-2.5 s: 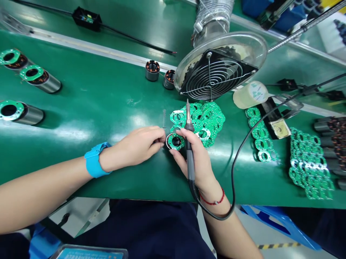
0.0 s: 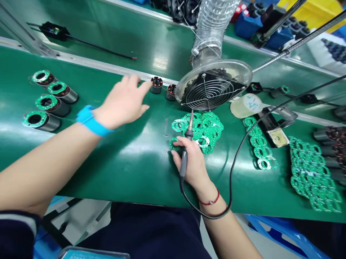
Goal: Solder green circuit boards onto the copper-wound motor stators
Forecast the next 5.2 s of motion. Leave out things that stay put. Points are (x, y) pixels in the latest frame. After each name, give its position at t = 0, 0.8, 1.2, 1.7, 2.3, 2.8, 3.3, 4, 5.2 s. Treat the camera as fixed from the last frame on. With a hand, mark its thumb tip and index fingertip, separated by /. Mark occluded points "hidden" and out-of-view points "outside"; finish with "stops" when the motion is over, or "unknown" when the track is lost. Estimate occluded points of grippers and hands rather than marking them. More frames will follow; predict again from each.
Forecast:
soldering iron: (186, 150) (182, 152) (213, 179) (207, 178) (202, 179) (191, 164) (206, 163) (185, 159) (207, 177)
copper-wound stator: (156, 85) (157, 135) (160, 145) (160, 145) (160, 144) (159, 144) (166, 152) stops
green ring circuit board: (174, 144) (174, 146) (175, 146) (175, 146) (175, 146) (175, 145) (179, 143) (167, 149) (167, 149)
left hand: (144, 106)/(147, 85) (157, 142)/(162, 127) (160, 150)/(168, 141) (162, 146)/(168, 140) (161, 146)/(168, 139) (161, 147)/(166, 138) (171, 161)/(170, 145) (161, 141)/(160, 145) (160, 140)/(159, 143)
right hand: (174, 150)/(172, 139) (178, 153)/(169, 141) (192, 164)/(193, 159) (190, 166)/(189, 163) (187, 168)/(192, 151) (181, 160)/(179, 149) (187, 148)/(195, 137) (169, 154)/(170, 139) (193, 168)/(184, 157)

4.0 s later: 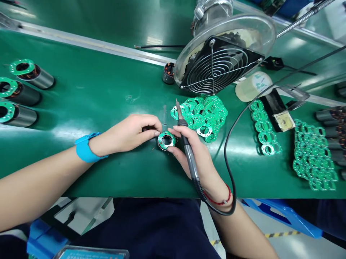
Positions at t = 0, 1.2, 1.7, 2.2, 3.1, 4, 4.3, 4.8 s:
soldering iron: (188, 150) (215, 170) (206, 153) (184, 149) (214, 173) (185, 149) (186, 144) (191, 161)
right hand: (169, 145)/(170, 128) (198, 160)/(188, 148) (193, 148)/(197, 129) (166, 148)/(170, 126) (201, 165)/(185, 152) (168, 149)/(170, 128) (167, 147)/(174, 126) (175, 149)/(171, 137)

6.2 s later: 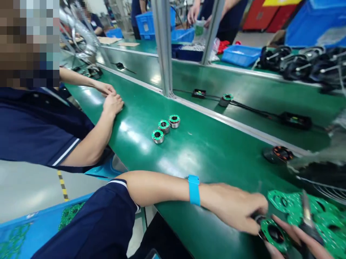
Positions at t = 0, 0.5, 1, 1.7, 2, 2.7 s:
soldering iron: (309, 223) hidden hidden outside outside outside
copper-wound stator: (270, 234) (254, 218) (256, 223) (256, 221) (256, 221) (254, 216)
green ring circuit board: (274, 234) (267, 229) (260, 223) (259, 221) stops
left hand: (261, 230)/(259, 220) (258, 218)/(255, 212) (251, 207)/(250, 211) (249, 202)/(246, 205) (247, 201)/(246, 205) (258, 219)/(254, 211)

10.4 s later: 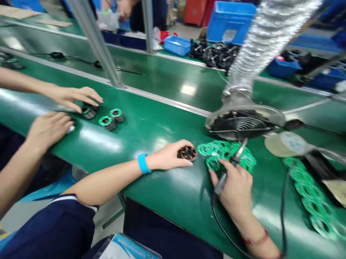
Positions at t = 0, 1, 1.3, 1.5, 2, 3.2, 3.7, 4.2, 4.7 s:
soldering iron: (228, 171) (231, 175) (235, 182) (237, 187) (226, 180) (251, 209) (246, 204) (242, 205) (239, 211)
copper-wound stator: (187, 153) (187, 166) (185, 166) (177, 158) (179, 161) (191, 162) (194, 161) (195, 158) (195, 157)
green ring circuit board: (213, 163) (207, 165) (205, 166) stops
left hand: (191, 165)/(192, 150) (199, 186)/(197, 162) (195, 181)/(196, 163) (180, 166)/(184, 157) (175, 165)/(185, 160) (189, 168)/(192, 158) (188, 164)/(196, 158) (188, 161)/(197, 158) (187, 159)/(197, 157)
right hand: (209, 166)/(214, 159) (209, 175)/(229, 170) (211, 182)/(227, 175) (212, 179)/(224, 171) (213, 176)/(215, 166) (234, 191)/(235, 186) (227, 185)/(224, 184) (223, 188)/(222, 184) (219, 194)/(219, 187)

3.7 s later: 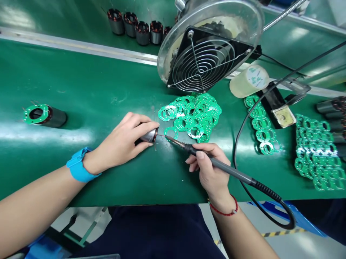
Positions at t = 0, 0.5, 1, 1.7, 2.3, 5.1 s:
soldering iron: (215, 163) (212, 165) (208, 173) (208, 174) (195, 159) hidden
copper-wound stator: (150, 135) (151, 131) (150, 129) (150, 128) (152, 138) hidden
green ring circuit board: (171, 134) (171, 134) (171, 134) (171, 134) (176, 139) hidden
bunch of copper-wound stators: (130, 26) (130, 26) (130, 26) (130, 26) (130, 26) (64, 22)
left hand: (151, 139)/(159, 128) (150, 134)/(161, 127) (148, 133)/(161, 126) (147, 132)/(161, 128) (155, 147)/(160, 131) (57, 9)/outside
right hand: (195, 149)/(194, 148) (192, 153)/(191, 148) (188, 161)/(188, 154) (187, 161)/(187, 150) (178, 151)/(182, 138) unknown

